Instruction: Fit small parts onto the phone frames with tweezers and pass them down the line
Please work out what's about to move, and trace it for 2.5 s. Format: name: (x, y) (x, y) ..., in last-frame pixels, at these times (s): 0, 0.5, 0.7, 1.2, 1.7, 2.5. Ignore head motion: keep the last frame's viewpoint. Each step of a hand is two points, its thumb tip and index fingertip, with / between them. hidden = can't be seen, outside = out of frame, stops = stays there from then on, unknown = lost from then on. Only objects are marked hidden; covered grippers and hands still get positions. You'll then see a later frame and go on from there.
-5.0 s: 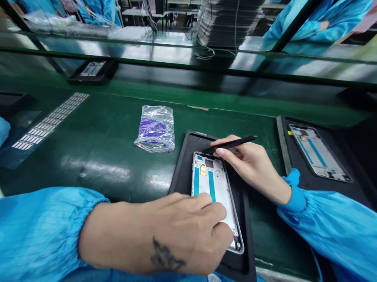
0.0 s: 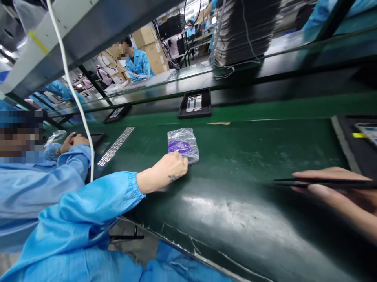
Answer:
black tweezers: hidden (330, 180) (349, 170) (310, 184) (291, 181) (293, 180)
left hand: (179, 162)/(180, 167) (195, 164)/(199, 165) (234, 182)/(229, 181) (254, 186)/(249, 190) (254, 186)/(248, 192) (255, 182)/(250, 187)

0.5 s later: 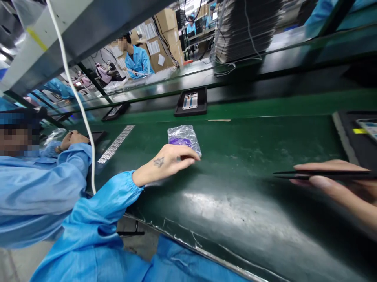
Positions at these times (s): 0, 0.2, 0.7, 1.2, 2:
black tweezers: (327, 175) (347, 164) (308, 178) (290, 176) (292, 175)
left hand: (195, 161)/(199, 162) (234, 178)/(229, 177) (253, 181)/(248, 186) (253, 182)/(247, 188) (255, 177)/(250, 183)
right hand: (308, 175)/(295, 171) (298, 169)/(284, 169) (277, 177)/(269, 175) (268, 175)/(262, 176) (266, 175)/(263, 176)

